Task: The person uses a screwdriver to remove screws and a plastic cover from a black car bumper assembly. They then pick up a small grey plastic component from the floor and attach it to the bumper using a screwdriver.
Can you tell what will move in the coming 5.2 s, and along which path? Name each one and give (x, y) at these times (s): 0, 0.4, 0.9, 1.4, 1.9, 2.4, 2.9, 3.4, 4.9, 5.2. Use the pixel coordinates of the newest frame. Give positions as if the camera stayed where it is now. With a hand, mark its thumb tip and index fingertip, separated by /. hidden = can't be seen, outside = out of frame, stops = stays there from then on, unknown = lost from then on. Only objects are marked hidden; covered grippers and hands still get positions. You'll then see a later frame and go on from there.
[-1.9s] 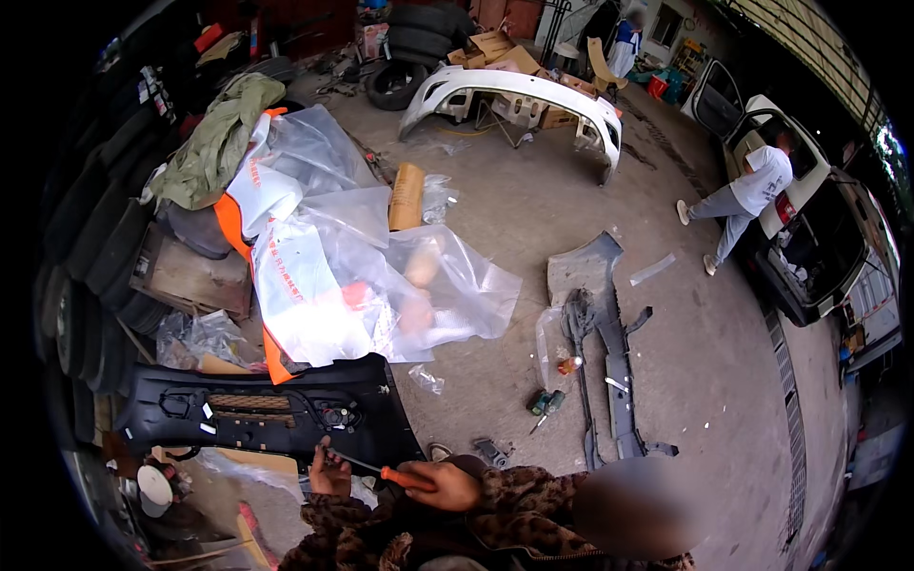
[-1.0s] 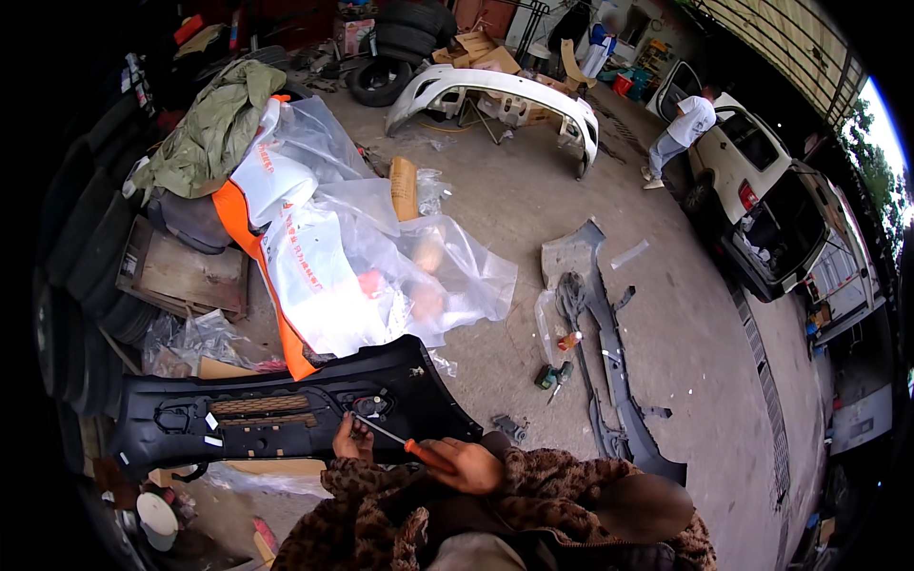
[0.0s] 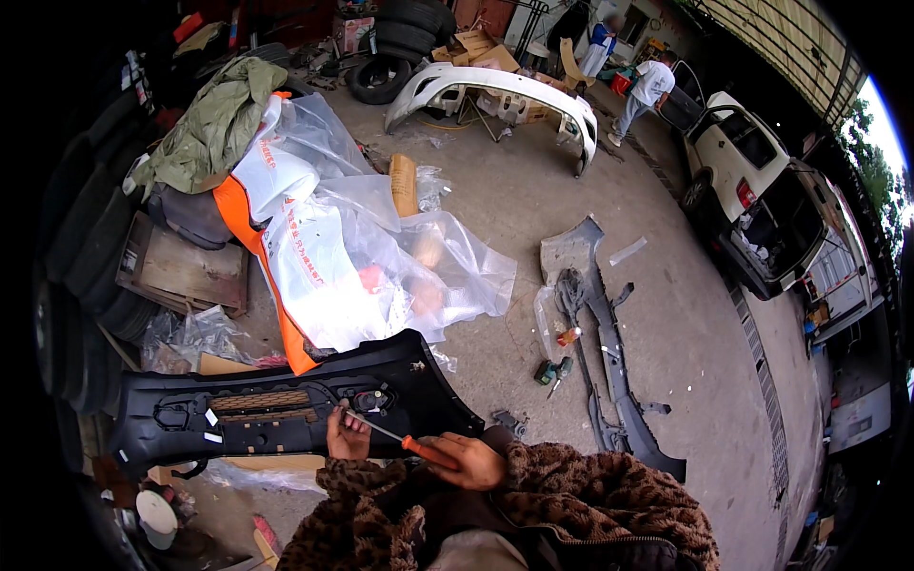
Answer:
orange-handled screwdriver: (408, 443) (411, 439) (408, 442) (429, 447) (422, 416) (404, 414) (395, 411) (387, 409) (382, 410) (389, 402)
small metal screw: (344, 410) (348, 404) (344, 402) (381, 420) (405, 422) (392, 416) (392, 414) hidden hidden hidden
left hand: (334, 408)/(344, 403) (336, 402)/(347, 398) (334, 400)/(345, 393) (375, 422)/(379, 421) (399, 422)/(406, 424) (391, 417)/(395, 419) (390, 414)/(393, 414) (390, 409)/(396, 405) (409, 396)/(401, 399) (396, 397)/(403, 395)
right hand: (435, 469)/(425, 439) (432, 464)/(425, 436) (432, 469)/(422, 438) (452, 469)/(439, 441) (442, 428)/(425, 413) (419, 426)/(406, 412) (408, 421)/(397, 409) (389, 408)/(394, 406) (382, 405)/(383, 396) (389, 395)/(395, 393)

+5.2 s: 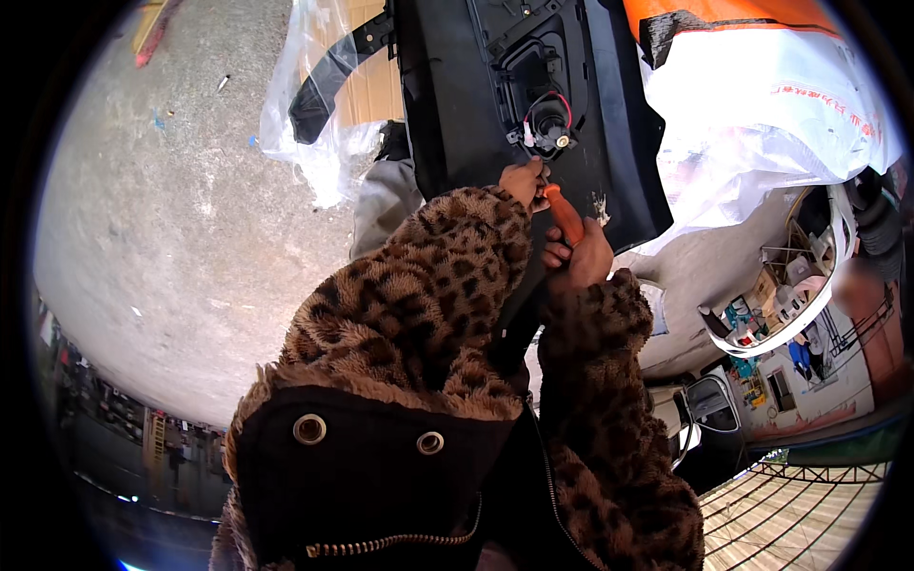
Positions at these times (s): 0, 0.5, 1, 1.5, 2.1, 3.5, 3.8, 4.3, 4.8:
orange-handled screwdriver: (553, 194) (545, 192) (552, 192) (546, 192) (551, 204) (580, 270) (571, 268) (555, 263) (576, 273)
small metal screw: hidden hidden hidden hidden hidden (534, 148) (529, 150) (517, 147) (554, 169)
left hand: (547, 176)/(543, 171) (540, 156)/(538, 166) (554, 176)/(543, 170) (532, 156)/(541, 173) (506, 148)/(506, 161) (530, 133)/(529, 151) (525, 132)/(527, 150) (513, 127)/(522, 144) (549, 159)/(559, 173)
right hand: (573, 210)/(569, 205) (575, 205)/(568, 204) (564, 209)/(572, 200) (558, 201)/(556, 195) (551, 228)/(561, 208) (578, 316)/(597, 285) (563, 319)/(585, 285) (550, 313)/(571, 279) (555, 317)/(581, 285)

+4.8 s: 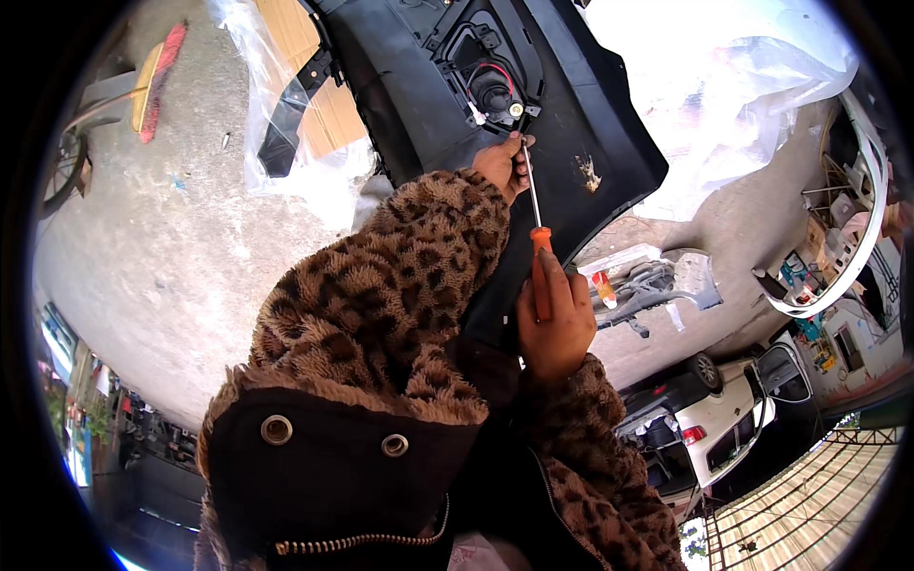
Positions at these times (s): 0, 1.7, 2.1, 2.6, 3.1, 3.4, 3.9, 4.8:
orange-handled screwdriver: (541, 236) (583, 167) (589, 163) (568, 170) (568, 159) (575, 150) (580, 153) (566, 148)
left hand: (513, 131)/(532, 143) (562, 129)/(565, 138) (573, 130)/(576, 144) (571, 142)/(566, 153) (564, 163)/(563, 143) (559, 127)/(573, 139) (528, 180)/(540, 178) (515, 155)/(526, 163)
right hand: (531, 288)/(546, 248) (607, 189)/(595, 184) (635, 184)/(611, 185) (579, 196)/(592, 177) (577, 183)/(593, 154) (611, 157)/(594, 163) (609, 154)/(591, 167) (579, 178)/(586, 147)

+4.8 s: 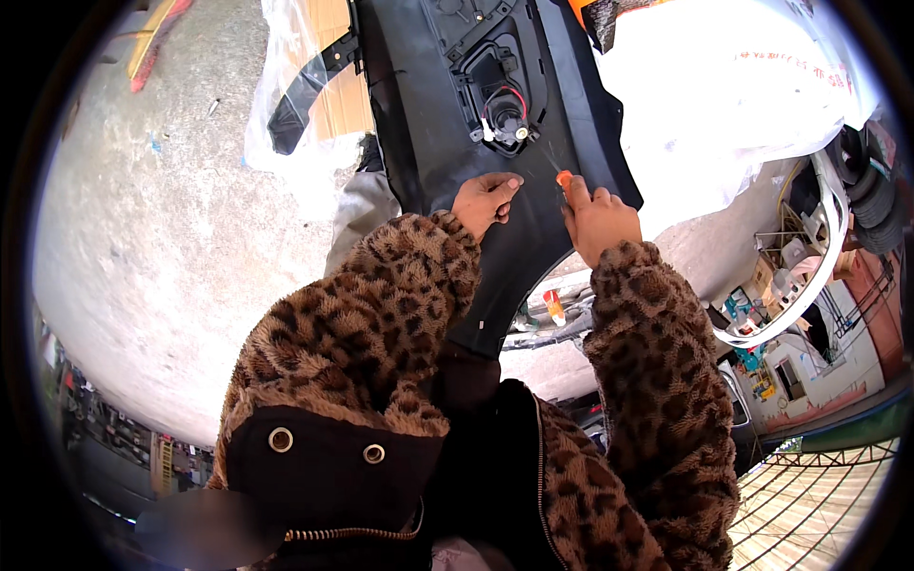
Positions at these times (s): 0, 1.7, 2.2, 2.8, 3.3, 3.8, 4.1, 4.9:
orange-handled screwdriver: (564, 178) (527, 224) (514, 229) (481, 168) (473, 132) (477, 122) (479, 125) (488, 125)
left hand: (517, 177)/(521, 185) (442, 103)/(465, 112) (446, 112)/(463, 127) (465, 97)/(473, 108) (459, 88)/(469, 96) (461, 88)/(473, 101) (472, 101)/(466, 118) (485, 108)/(489, 124)
right hand: (572, 206)/(581, 180) (537, 280)/(546, 252) (517, 288)/(518, 260) (476, 220)/(475, 187) (468, 173)/(465, 147) (476, 150)/(480, 136) (479, 148)/(489, 144) (488, 139)/(495, 137)

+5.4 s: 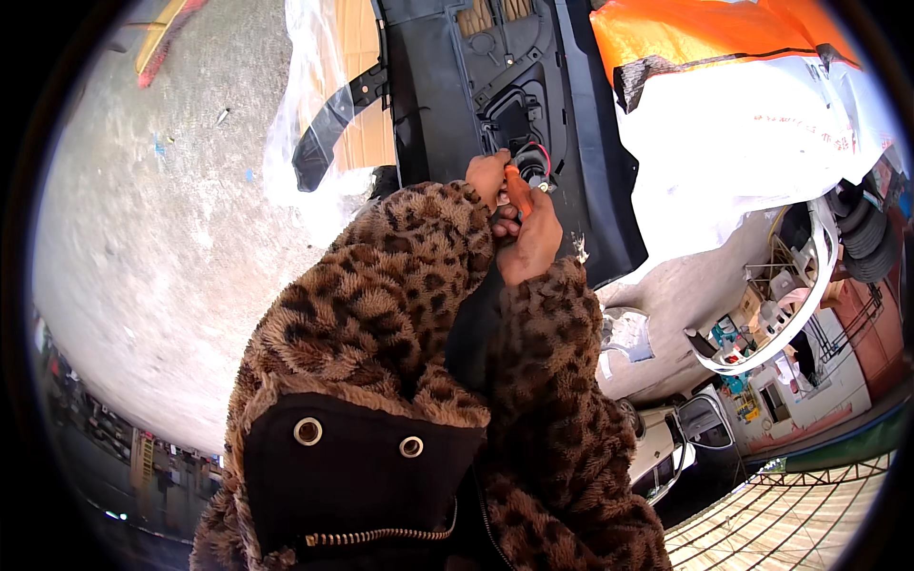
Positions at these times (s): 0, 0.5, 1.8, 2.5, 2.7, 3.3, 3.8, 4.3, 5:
orange-handled screwdriver: (513, 177) (521, 177) (520, 167) (532, 260) (537, 263) (523, 263) (534, 259) (565, 198) (576, 178)
small metal screw: hidden hidden hidden (476, 151) (485, 154) (484, 141) (500, 144) (528, 113) hidden
left hand: (515, 177)/(504, 162) (513, 162)/(512, 168) (450, 159)/(456, 155) (470, 131)/(486, 127) (477, 131)/(494, 130) (475, 125)/(489, 118) (494, 122)/(509, 126) (535, 102)/(529, 115) (517, 113)/(501, 116)
right hand: (527, 185)/(525, 189) (527, 183)/(515, 189) (519, 181)/(525, 172) (542, 311)/(558, 278) (541, 314)/(558, 280) (516, 315)/(540, 280) (529, 314)/(543, 278) (551, 247)/(568, 207) (564, 214)/(579, 180)

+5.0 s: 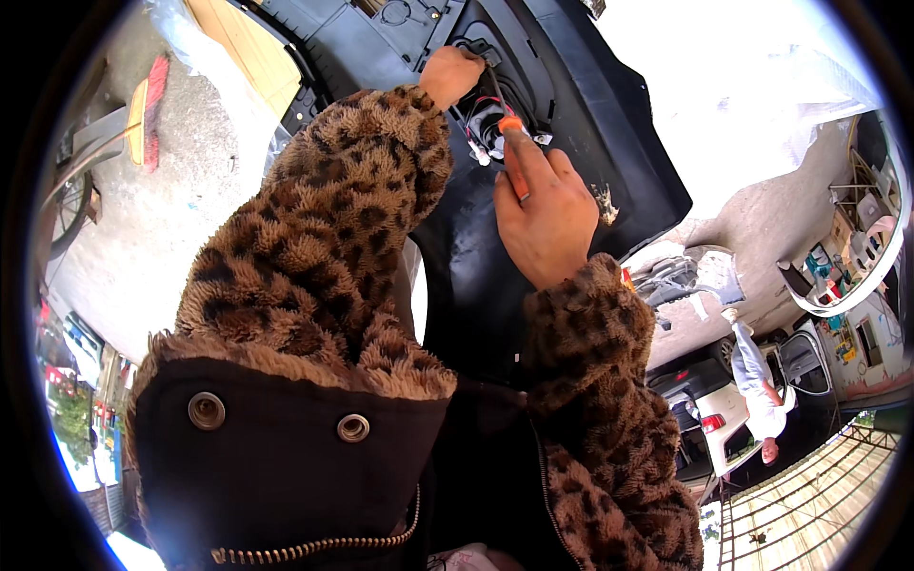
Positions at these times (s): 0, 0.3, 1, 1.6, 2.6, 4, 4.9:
orange-handled screwdriver: (511, 127) (506, 110) (495, 102) (506, 107) (505, 106) (519, 97) (496, 89)
left hand: (482, 61)/(469, 70) (488, 58)/(481, 64) (516, 89)/(510, 104) (500, 100)/(503, 92) (475, 274)/(485, 259) (441, 246)/(448, 254) (432, 244)/(439, 252)
right hand: (510, 178)/(516, 129) (511, 153)/(515, 113) (528, 117)/(530, 127) (500, 127)/(524, 132) (517, 131)/(537, 111) (522, 99)/(528, 103) (521, 103)/(534, 92)

